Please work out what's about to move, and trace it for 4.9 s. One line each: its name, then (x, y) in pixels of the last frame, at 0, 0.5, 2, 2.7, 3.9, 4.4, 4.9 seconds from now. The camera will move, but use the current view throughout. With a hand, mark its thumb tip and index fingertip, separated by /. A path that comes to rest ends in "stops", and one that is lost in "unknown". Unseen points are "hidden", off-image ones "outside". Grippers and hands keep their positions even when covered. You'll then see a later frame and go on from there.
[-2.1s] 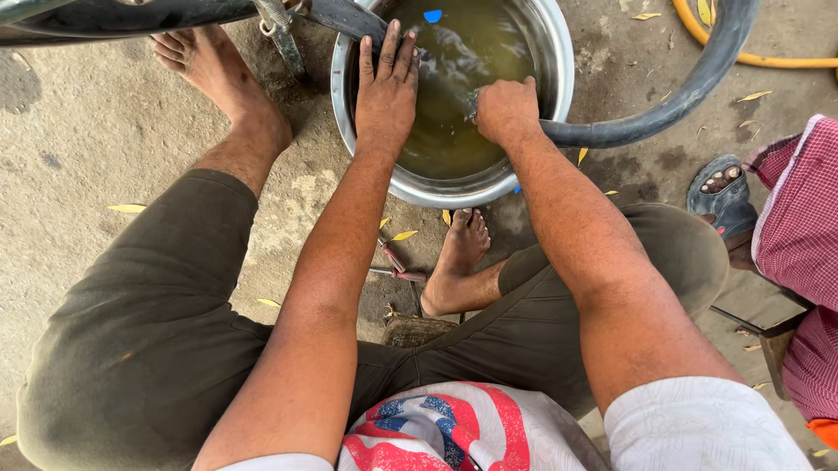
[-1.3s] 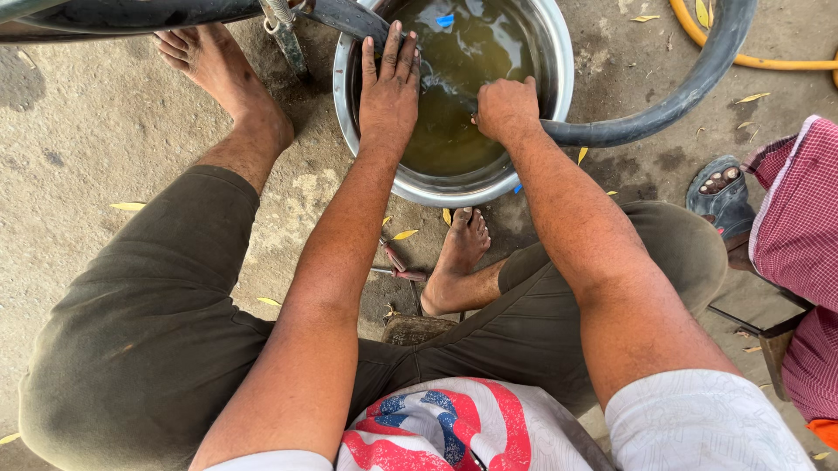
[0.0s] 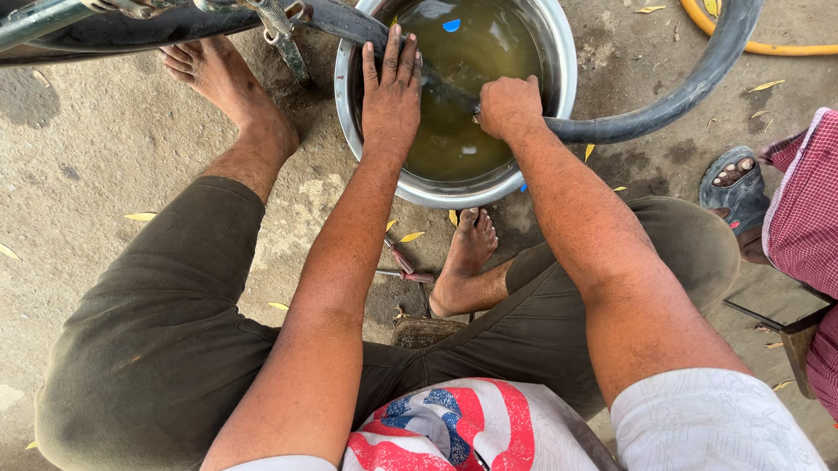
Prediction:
black rubber inner tube: (589, 131) (591, 132) (589, 131) (589, 134) (496, 112) (495, 121) (514, 127)
left hand: (401, 90)/(415, 51) (404, 91)/(416, 53) (410, 90)/(416, 54) (408, 100)/(418, 51) outside outside outside
right hand: (483, 122)/(497, 110) (481, 124)/(498, 110) (481, 121)/(495, 108) (483, 136)/(503, 109) outside outside unknown

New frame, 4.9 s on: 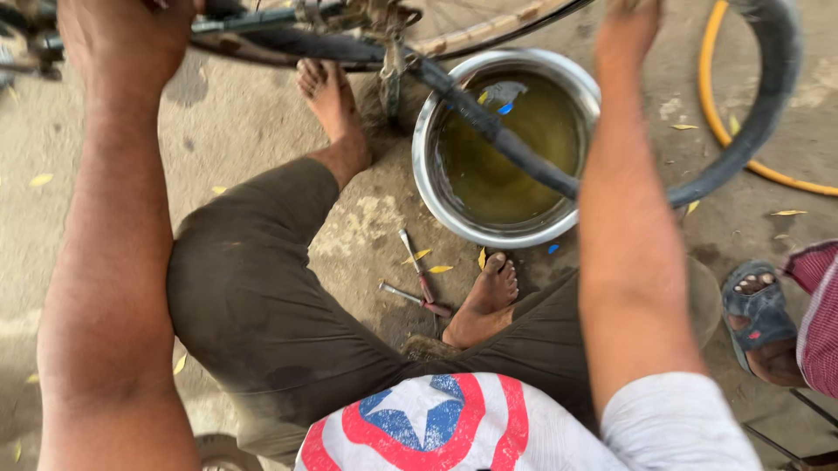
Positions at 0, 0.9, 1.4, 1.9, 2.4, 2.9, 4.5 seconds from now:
black rubber inner tube: (550, 177) (631, 211) (614, 216) (621, 212) (631, 215) (557, 192) (568, 187)
spoked bicycle wheel: (440, 4) (445, 23) stops
left hand: (199, 5)/(169, 9) (462, 148)/(479, 127) (460, 170)/(462, 148) (465, 161)/(466, 143) (463, 159)/(475, 140) (245, 80)/(214, 89) (218, 37)/(192, 41)

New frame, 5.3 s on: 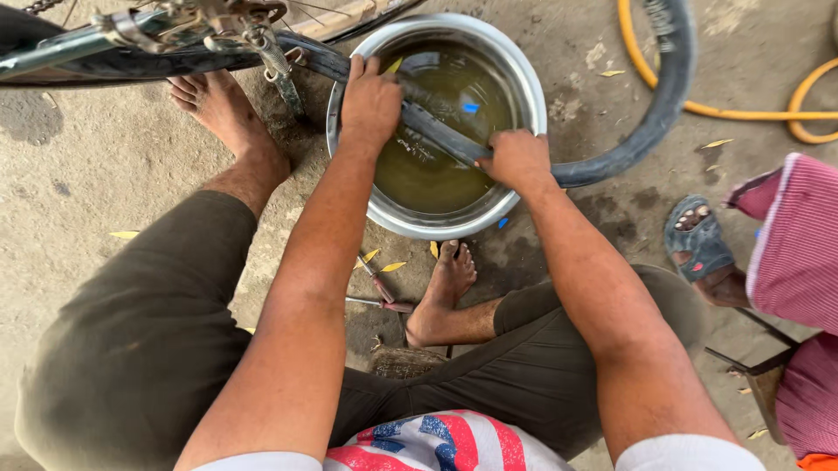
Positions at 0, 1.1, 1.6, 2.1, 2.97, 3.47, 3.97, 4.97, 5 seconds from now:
black rubber inner tube: (576, 174) (563, 182) (576, 174) (489, 166) hidden hidden (526, 188) (572, 200) (570, 200)
spoked bicycle wheel: (308, 16) (308, 16) (308, 16) (308, 16) outside outside (302, 27) stops
left hand: (392, 96)/(398, 94) (389, 105)/(395, 102) (390, 111)/(408, 98) (189, 137)/(182, 104) unknown
right hand: (480, 165)/(493, 151) (461, 166)/(478, 148) (472, 178)/(490, 155) outside outside unknown

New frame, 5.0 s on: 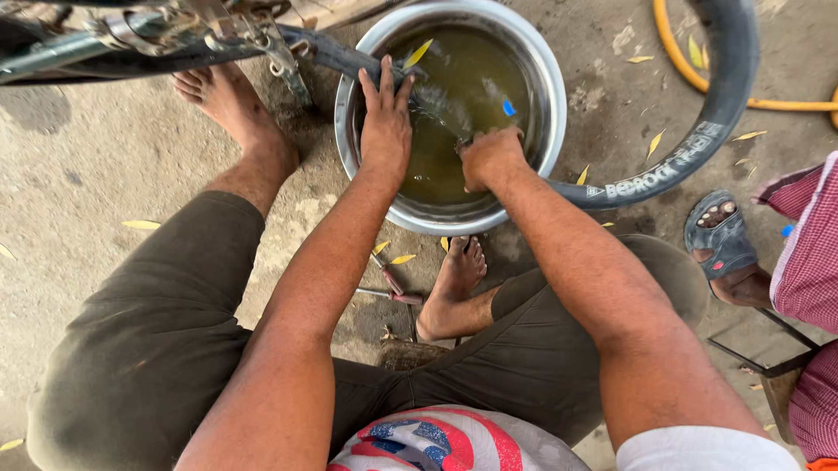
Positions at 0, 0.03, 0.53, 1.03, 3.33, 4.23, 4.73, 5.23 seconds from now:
black rubber inner tube: (589, 196) (588, 196) (599, 198) (615, 198) (533, 186) (615, 216) (617, 212) (622, 207)
left hand: (391, 142)/(396, 106) (389, 147)/(394, 110) (393, 145)/(396, 111) (406, 123)/(407, 100) (132, 145)/(101, 89) (397, 142)/(407, 99) (398, 155)/(405, 103) (399, 157)/(408, 108)
right hand: (471, 187)/(469, 152) (469, 190)/(470, 154) (471, 189)/(461, 146) (481, 179)/(464, 146) outside (476, 203)/(474, 165) (471, 207)/(467, 161) (468, 203)/(464, 157)

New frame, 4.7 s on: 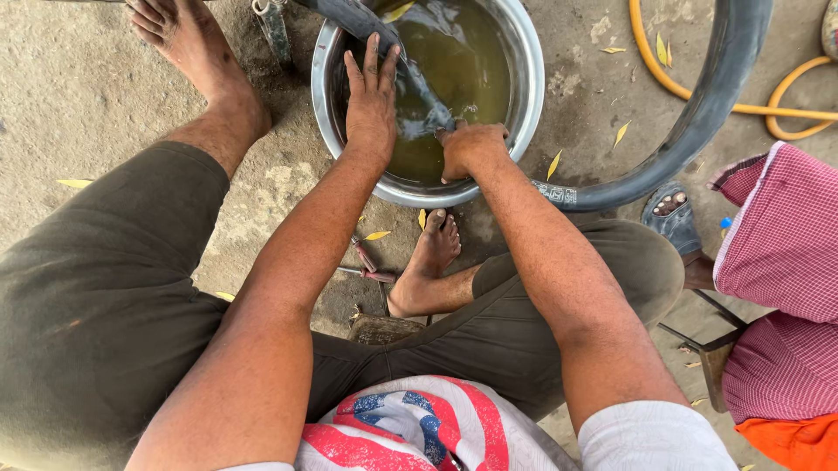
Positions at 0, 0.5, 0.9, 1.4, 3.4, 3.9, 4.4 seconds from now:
black rubber inner tube: (583, 198) (586, 194) (583, 197) (590, 187) hidden (518, 170) (580, 161)
left hand: (374, 128)/(385, 75) (376, 130)/(387, 80) (365, 131)/(368, 95) (372, 119)/(369, 94) unknown

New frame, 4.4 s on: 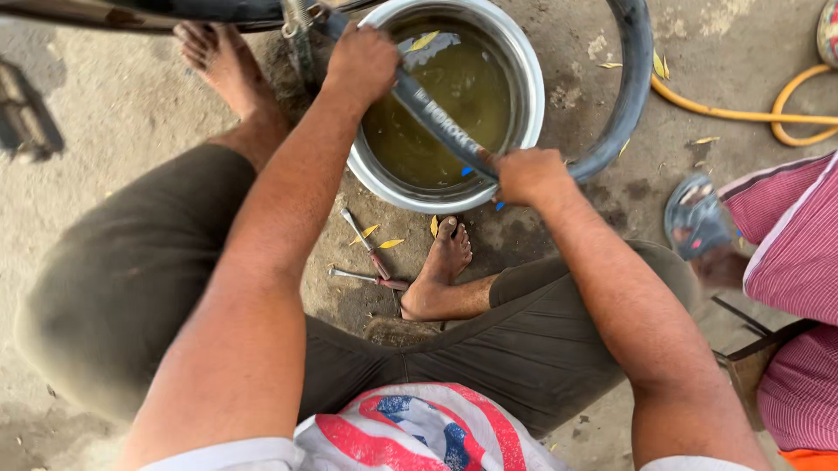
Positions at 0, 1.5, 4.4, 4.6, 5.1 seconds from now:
black rubber inner tube: (583, 167) (564, 191) (504, 129) (533, 142) (570, 154)
right hand: (498, 192)/(485, 153) (472, 180)/(453, 152) (460, 74)/(466, 35) (515, 126)/(523, 80) (484, 160)/(467, 125)

